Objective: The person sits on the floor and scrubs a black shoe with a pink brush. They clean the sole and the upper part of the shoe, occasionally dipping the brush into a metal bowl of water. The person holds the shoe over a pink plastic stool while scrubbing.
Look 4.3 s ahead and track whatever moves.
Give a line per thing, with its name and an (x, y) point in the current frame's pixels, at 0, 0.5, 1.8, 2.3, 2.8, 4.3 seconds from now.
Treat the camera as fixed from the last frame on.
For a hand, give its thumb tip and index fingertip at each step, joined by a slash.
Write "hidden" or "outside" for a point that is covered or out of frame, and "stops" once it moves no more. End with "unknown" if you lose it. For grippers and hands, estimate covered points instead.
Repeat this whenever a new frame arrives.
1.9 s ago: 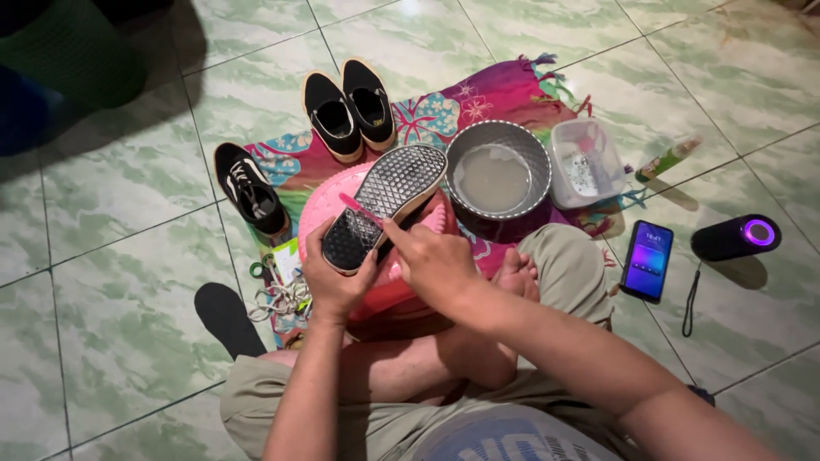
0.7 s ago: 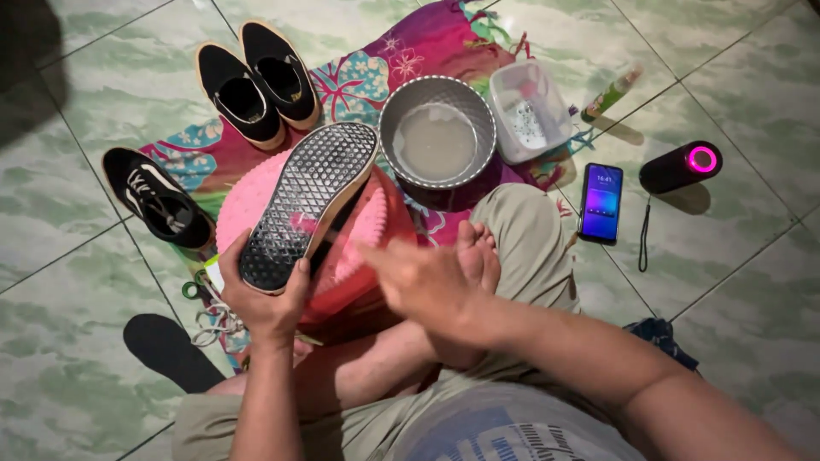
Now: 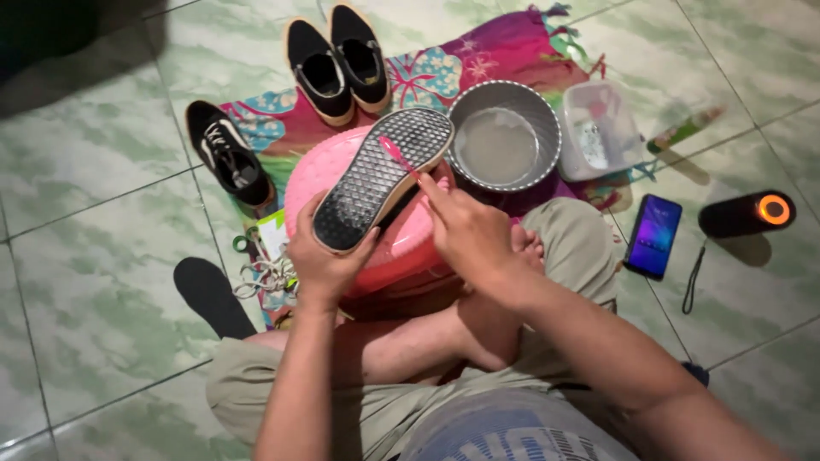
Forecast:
pink toothbrush: (410, 169) (454, 152) (356, 236) (363, 257) (360, 239) (354, 236)
right hand: (434, 204)/(419, 175) (473, 188)/(462, 163) (394, 263)/(370, 252) (410, 276)/(384, 271) (405, 264)/(379, 253) (401, 269)/(370, 248)

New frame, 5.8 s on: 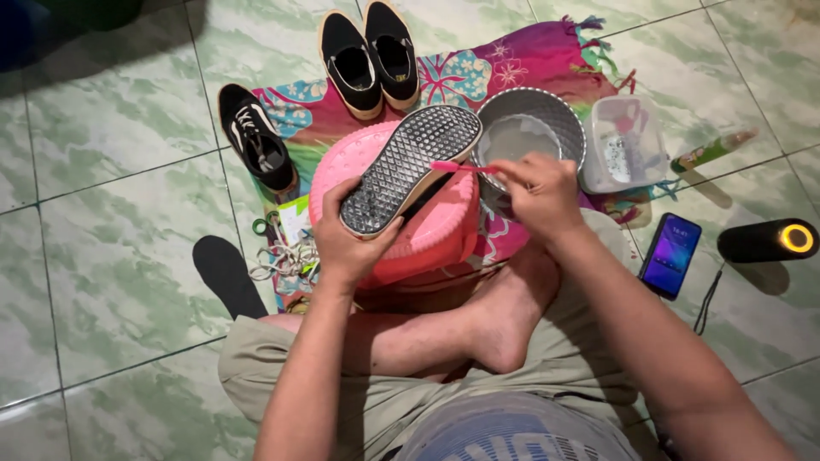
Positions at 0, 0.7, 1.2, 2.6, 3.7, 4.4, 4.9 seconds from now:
pink toothbrush: (471, 169) (428, 144) (386, 208) (424, 210) (404, 217) (395, 216) (377, 222)
left hand: (400, 222)/(351, 178) (397, 223)/(345, 182) (400, 224)/(347, 187) (374, 217)/(351, 181) (386, 228)/(346, 177) stops
right hand: (498, 174)/(487, 170) (459, 159)/(449, 152) (429, 214)/(407, 210) (449, 216)/(443, 209) (449, 243)/(417, 215) (445, 238)/(404, 211) (412, 245)/(387, 223)

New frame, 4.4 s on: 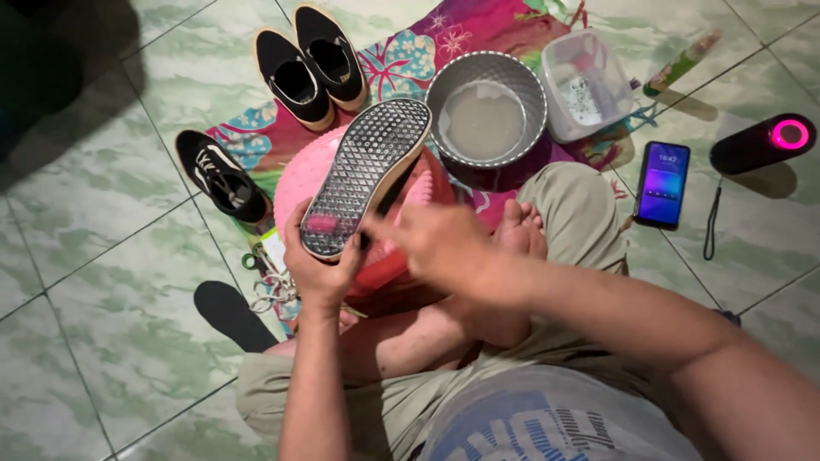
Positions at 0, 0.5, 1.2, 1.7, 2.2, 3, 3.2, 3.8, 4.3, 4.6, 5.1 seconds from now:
pink toothbrush: (351, 227) (336, 237) (386, 116) (371, 202) (420, 176) (406, 124) (377, 166) (373, 234) (411, 175) (390, 221) (377, 234)
right hand: (407, 235)/(358, 220) (377, 250)/(346, 234) (427, 133)/(391, 119) (422, 213)/(375, 197) (466, 199)/(431, 182) (432, 154)/(403, 129) (415, 178)/(373, 162) (434, 259)/(392, 237) (460, 180)/(424, 177) (437, 213)/(401, 212) (431, 227)/(393, 223)

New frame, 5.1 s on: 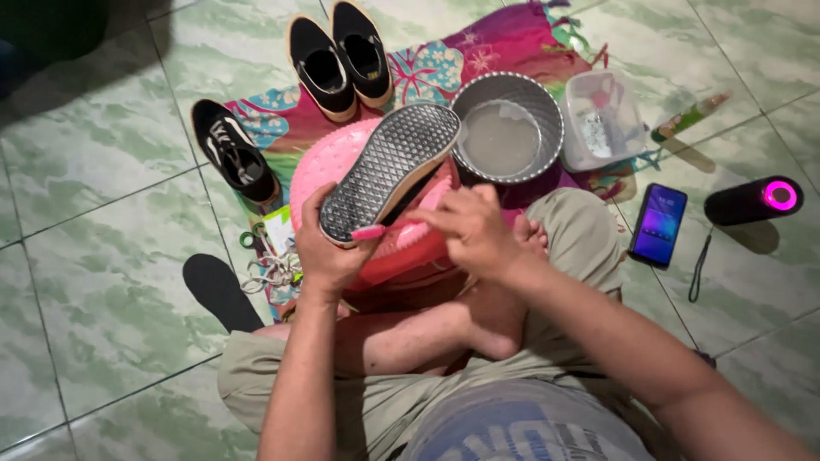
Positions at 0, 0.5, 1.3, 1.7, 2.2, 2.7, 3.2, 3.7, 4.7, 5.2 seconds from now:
pink toothbrush: (395, 227) (419, 189) (390, 224) (370, 225) (370, 170) (429, 121) (467, 107) (445, 182) (445, 164) (407, 212)
right hand: (447, 227)/(413, 217) (466, 192)/(439, 184) (444, 217)/(409, 209) (394, 225)/(377, 208) (422, 178)/(378, 163) (468, 144)/(444, 124) (504, 120)/(475, 106) (473, 194)/(463, 182) (480, 199)/(455, 175) (451, 243)/(417, 225)

